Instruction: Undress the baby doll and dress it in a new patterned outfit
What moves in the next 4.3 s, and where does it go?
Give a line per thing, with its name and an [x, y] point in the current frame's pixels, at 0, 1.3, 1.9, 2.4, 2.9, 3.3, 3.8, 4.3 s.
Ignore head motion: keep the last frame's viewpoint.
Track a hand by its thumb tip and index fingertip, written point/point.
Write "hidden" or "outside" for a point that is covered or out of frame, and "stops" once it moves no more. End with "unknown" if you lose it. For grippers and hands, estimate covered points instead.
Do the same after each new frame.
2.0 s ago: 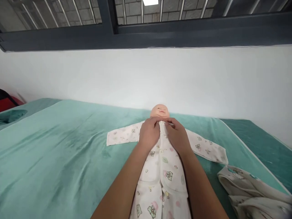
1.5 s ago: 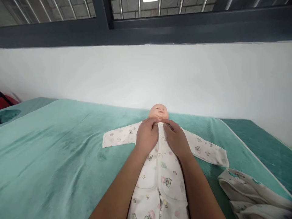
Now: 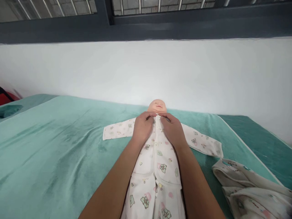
left hand: [151, 118]/[158, 115] [150, 118]/[159, 116] [151, 120]/[162, 117] [153, 126]/[160, 127] [157, 130]/[160, 129] [158, 129]/[159, 129] [159, 129]/[161, 129] [157, 129]/[158, 129]
right hand: [163, 117]/[157, 114] [162, 120]/[158, 115] [163, 119]/[158, 114] [168, 123]/[160, 119] [164, 129]/[162, 128] [163, 128]/[162, 129] [163, 127]/[163, 128] [162, 129]/[162, 132]

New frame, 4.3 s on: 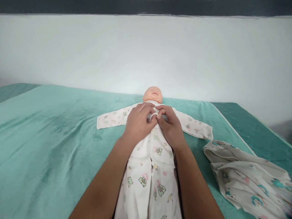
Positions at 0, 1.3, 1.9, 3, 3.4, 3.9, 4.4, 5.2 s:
left hand: [153, 115]/[154, 116] [151, 113]/[154, 116] [152, 116]/[157, 115] [155, 124]/[157, 129] [153, 130]/[153, 132] [153, 130]/[153, 131] [153, 133]/[152, 130] [156, 132]/[150, 130]
right hand: [158, 114]/[158, 118] [157, 115]/[157, 118] [158, 111]/[158, 115] [168, 107]/[164, 110] [165, 108]/[163, 111] [157, 114]/[154, 120] [154, 117]/[153, 122] [155, 118]/[152, 122]

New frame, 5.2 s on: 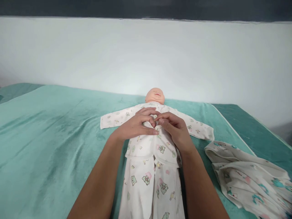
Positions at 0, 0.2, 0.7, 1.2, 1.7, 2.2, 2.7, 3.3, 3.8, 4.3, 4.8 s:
baby doll: [154, 136] [154, 136] [154, 136] [154, 136] [154, 136] [154, 136] [154, 136] [154, 136] [154, 136] [150, 127] [152, 128]
white patterned baby shirt: [154, 137] [154, 136] [166, 141] [178, 138] [180, 136] [181, 136] [183, 132] [179, 140] [181, 130] [130, 130] [130, 131]
left hand: [159, 132]/[153, 130] [160, 132]/[152, 130] [151, 117]/[141, 117] [140, 113]/[133, 112] [131, 111]/[125, 111] [126, 109]/[119, 110] [115, 113]/[107, 110] [134, 110]/[141, 107] [125, 111]/[131, 108] [125, 109]/[127, 106] [123, 109]/[127, 108]
right hand: [159, 118]/[156, 122] [160, 118]/[156, 122] [171, 110]/[168, 119] [190, 106]/[185, 116] [193, 106]/[188, 116] [194, 105]/[188, 116] [200, 111]/[197, 113] [171, 109]/[164, 106] [180, 110]/[174, 109] [135, 115]/[135, 112] [132, 117]/[132, 115]

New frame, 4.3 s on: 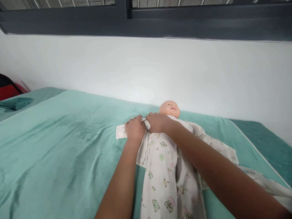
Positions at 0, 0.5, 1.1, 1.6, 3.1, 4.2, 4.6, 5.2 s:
baby doll: [171, 147] [174, 148] [185, 150] [174, 146] [166, 139] [165, 143] stops
white patterned baby shirt: [144, 143] [144, 144] [151, 143] [145, 143] [199, 149] [206, 160] stops
white patterned baby pants: [172, 178] [172, 178] [172, 178] [172, 178] [172, 178] [172, 178] [178, 186] outside
left hand: [140, 121]/[142, 117] [139, 121]/[141, 119] [137, 123]/[142, 115] [134, 123]/[138, 120] [193, 134]/[192, 131] [176, 119]/[174, 121] [172, 120]/[168, 126] [156, 137]/[147, 150]
right hand: [151, 128]/[150, 124] [148, 130]/[147, 127] [158, 119]/[156, 117] [161, 116]/[156, 112] [203, 132]/[197, 129] [187, 126]/[184, 121] [171, 132]/[172, 125] [184, 136]/[194, 149]

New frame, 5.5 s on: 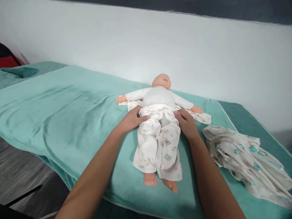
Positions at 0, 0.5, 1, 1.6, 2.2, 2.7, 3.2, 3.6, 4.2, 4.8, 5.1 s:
white patterned baby pants: [158, 142] [156, 147] [154, 143] [156, 143] [154, 150] [155, 143] [155, 145] [156, 146] [158, 156] [161, 187] [156, 199]
left hand: [149, 116]/[145, 113] [146, 119]/[140, 122] [142, 117]/[141, 117] [141, 121]/[141, 122] [146, 172]/[145, 128] [147, 146]/[144, 122] [147, 152]/[143, 133] [149, 177]/[145, 137] [152, 165]/[148, 154] [152, 178]/[141, 166] [143, 178]/[140, 168]
right hand: [175, 111]/[178, 119] [176, 117]/[182, 127] [169, 143]/[172, 134] [171, 137]/[174, 138] [161, 181]/[169, 147] [164, 151]/[168, 140] [166, 157]/[167, 148] [152, 174]/[168, 147] [161, 166]/[166, 158] [162, 195]/[163, 198] [161, 208]/[157, 202]

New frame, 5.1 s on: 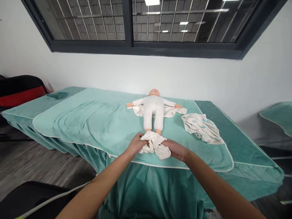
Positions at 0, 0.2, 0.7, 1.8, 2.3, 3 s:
white patterned baby pants: [155, 145] [153, 143] [150, 149] [138, 138] [144, 136] [149, 129]
right hand: [156, 142]/[156, 146] [154, 140]/[153, 142] [157, 142]/[151, 145] [147, 121]/[162, 121] [160, 114]/[174, 120] [159, 100]/[160, 100]

